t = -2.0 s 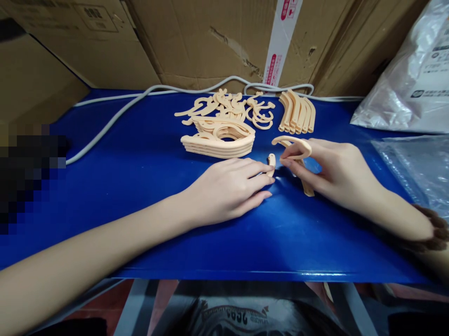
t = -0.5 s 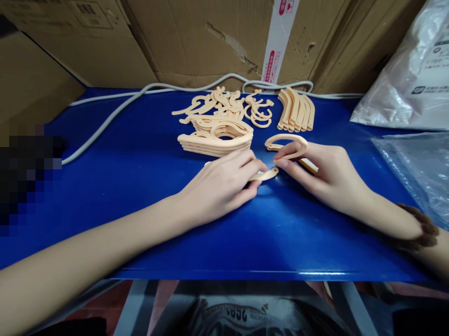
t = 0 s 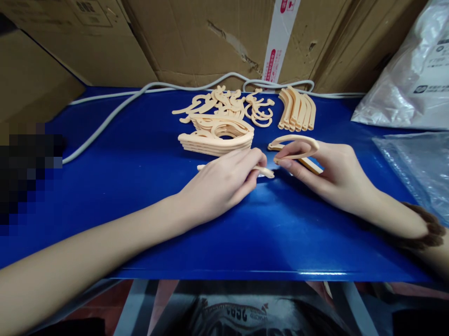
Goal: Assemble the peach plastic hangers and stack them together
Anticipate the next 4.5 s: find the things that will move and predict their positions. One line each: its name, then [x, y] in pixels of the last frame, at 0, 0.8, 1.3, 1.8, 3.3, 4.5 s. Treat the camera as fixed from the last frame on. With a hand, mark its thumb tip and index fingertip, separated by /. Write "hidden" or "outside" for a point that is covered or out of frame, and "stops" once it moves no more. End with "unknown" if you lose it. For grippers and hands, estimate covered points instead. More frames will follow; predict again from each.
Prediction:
peach plastic hanger hook: [304, 142] [299, 155] [306, 150] [304, 145] [294, 147] [290, 150]
curved peach plastic hanger arm: [258, 171] [257, 173] [257, 172] [258, 174] [261, 181] [261, 183]
left hand: [255, 169]/[261, 172] [262, 176]/[269, 174] [262, 174]/[269, 172] [261, 177]/[268, 174] [263, 185]/[268, 180] [265, 185]/[268, 181]
right hand: [280, 163]/[276, 163] [279, 168]/[272, 168] [279, 167]/[273, 165] [278, 167]/[274, 169] [276, 173]/[274, 177] [276, 175]/[274, 178]

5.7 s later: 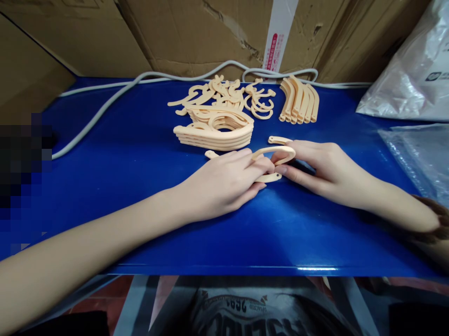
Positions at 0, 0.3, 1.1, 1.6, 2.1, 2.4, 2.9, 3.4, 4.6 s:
peach plastic hanger hook: [282, 150] [283, 151] [320, 92] [319, 101] [312, 108] [313, 111] [307, 126] [311, 117] [267, 120]
curved peach plastic hanger arm: [261, 178] [261, 179] [255, 166] [257, 167] [258, 168] [264, 171] [279, 179] [273, 171] [232, 191]
left hand: [263, 180]/[271, 174] [262, 180]/[270, 172] [264, 169]/[267, 165] [263, 169]/[271, 163] [264, 171]/[276, 160] [269, 173]/[282, 166] [275, 178]/[306, 176] [265, 172]/[290, 161] [280, 169]/[261, 168]
right hand: [276, 170]/[268, 173] [275, 170]/[267, 172] [300, 126]/[300, 132] [289, 145]/[295, 144] [288, 149]/[295, 136] [293, 152]/[300, 137] [298, 167]/[302, 150] [289, 160]/[301, 148] [294, 143]/[293, 146]

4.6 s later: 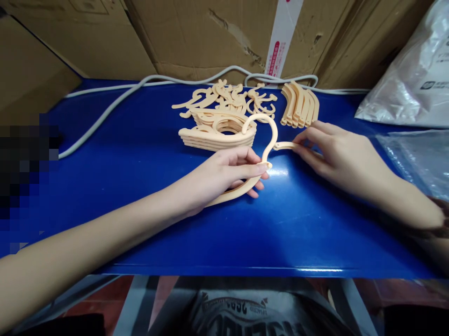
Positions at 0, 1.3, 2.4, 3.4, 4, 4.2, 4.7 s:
peach plastic hanger hook: [270, 125] [275, 139] [271, 136] [277, 139] [284, 136] [277, 130] [290, 135]
curved peach plastic hanger arm: [235, 193] [235, 197] [230, 197] [258, 176] [188, 173] [189, 173] [275, 187]
curved peach plastic hanger arm: [291, 147] [286, 173] [281, 179] [286, 180] [295, 143] [288, 137] [295, 127]
left hand: [283, 172]/[263, 170] [274, 167]/[279, 174] [271, 170]/[271, 175] [267, 173]/[261, 191] [265, 177]/[270, 163] [268, 178]/[271, 165] [271, 189]/[274, 180]
right hand: [295, 147]/[293, 149] [278, 177]/[288, 176] [276, 185]/[272, 178] [272, 183]/[272, 183] [276, 178]/[284, 116] [281, 173]/[276, 140] [298, 149]/[294, 150]

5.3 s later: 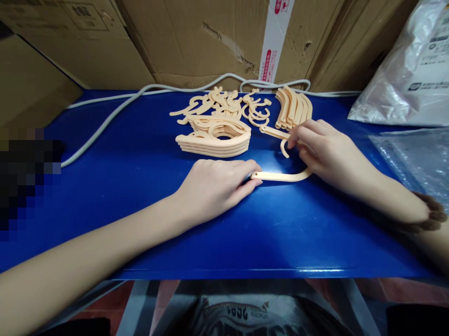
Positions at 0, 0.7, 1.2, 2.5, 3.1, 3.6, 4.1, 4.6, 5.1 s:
curved peach plastic hanger arm: [284, 177] [281, 177] [269, 177] [283, 173] [286, 178] [286, 178] [276, 176] stops
curved peach plastic hanger arm: [281, 134] [278, 143] [295, 141] [300, 126] [298, 131] [295, 136] [294, 138] [297, 132] [295, 139]
small peach plastic hanger end piece: [187, 109] [190, 98] [191, 93] [262, 171] [259, 179] [258, 178] [257, 173] [255, 176] [255, 179]
left hand: [256, 178]/[255, 174] [208, 75]/[206, 84] [200, 93]/[188, 104] [260, 171]/[251, 179] [267, 184]/[251, 186] [260, 186]/[242, 185] [263, 182]/[240, 180] [264, 182]/[241, 181] [267, 183]/[237, 183]
right hand: [300, 147]/[288, 151] [274, 179]/[272, 168] [272, 182]/[270, 182] [272, 178]/[281, 176] [274, 185]/[280, 179] [273, 184]/[273, 178] [273, 181]/[266, 177] [274, 183]/[263, 174] [275, 183]/[259, 173]

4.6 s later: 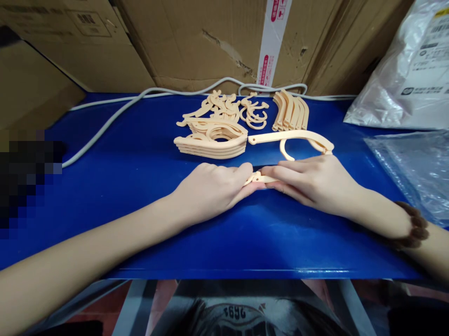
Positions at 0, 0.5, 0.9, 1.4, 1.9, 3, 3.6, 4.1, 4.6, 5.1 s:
peach plastic hanger hook: [283, 145] [280, 150] [277, 154] [269, 154] [270, 146] [274, 137] [278, 130] [277, 129] [276, 133] [277, 135]
curved peach plastic hanger arm: [270, 178] [270, 180] [274, 179] [288, 192] [293, 199] [297, 214] [293, 200] [285, 193] [281, 194] [279, 197]
curved peach plastic hanger arm: [292, 134] [289, 142] [286, 147] [277, 144] [278, 140] [278, 128] [281, 121] [283, 120] [282, 125] [282, 129]
small peach plastic hanger end piece: [252, 177] [251, 181] [251, 183] [256, 209] [255, 219] hidden [266, 173] [268, 177] [262, 196] [263, 197]
left hand: [260, 183]/[238, 182] [263, 184]/[234, 184] [258, 182]/[232, 188] [271, 210]/[242, 209] [269, 221]/[245, 215] [244, 239]/[245, 244] [265, 201]/[268, 208] [253, 188]/[274, 187] [252, 187]/[269, 184] [250, 188]/[261, 193]
right hand: [269, 184]/[259, 175] [270, 184]/[256, 174] [268, 184]/[256, 180] [273, 209]/[274, 179] [274, 171]/[275, 174] [285, 149]/[283, 145] [297, 144]/[283, 138] [298, 144]/[281, 133] [299, 148]/[280, 137] [299, 146]/[281, 141]

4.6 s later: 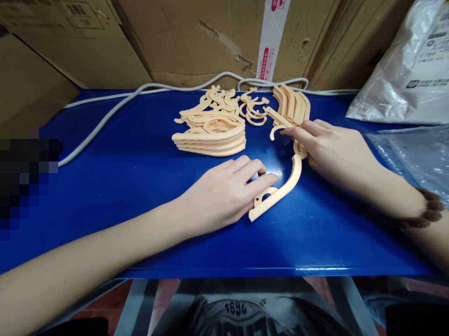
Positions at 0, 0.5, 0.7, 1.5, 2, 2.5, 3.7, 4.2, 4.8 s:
peach plastic hanger hook: [277, 129] [278, 131] [278, 132] [273, 170] [274, 173] [275, 173] [262, 186] [263, 184] [266, 184]
curved peach plastic hanger arm: [282, 191] [281, 194] [282, 195] [285, 195] [286, 195] [286, 195] [265, 175] [253, 178] [258, 165]
curved peach plastic hanger arm: [283, 120] [284, 125] [284, 125] [273, 160] [273, 164] [275, 165] [270, 213] [263, 213] [265, 215]
small peach plastic hanger end piece: [264, 194] [264, 195] [265, 196] [274, 190] [276, 188] [277, 187] [274, 175] [266, 180] [265, 169]
left hand: [253, 185]/[271, 181] [251, 186]/[262, 190] [259, 189]/[264, 193] [267, 195]/[273, 188] [267, 193]/[273, 188] [265, 191]/[272, 188] [262, 192]/[273, 188] [254, 182]/[264, 181] [247, 173]/[257, 174]
right hand: [301, 144]/[281, 134] [301, 142]/[282, 137] [302, 141]/[282, 138] [286, 160]/[280, 168] [284, 163]/[282, 172] [288, 164]/[284, 176] [281, 205]/[276, 207] [267, 210]/[280, 207] [269, 215]/[276, 216]

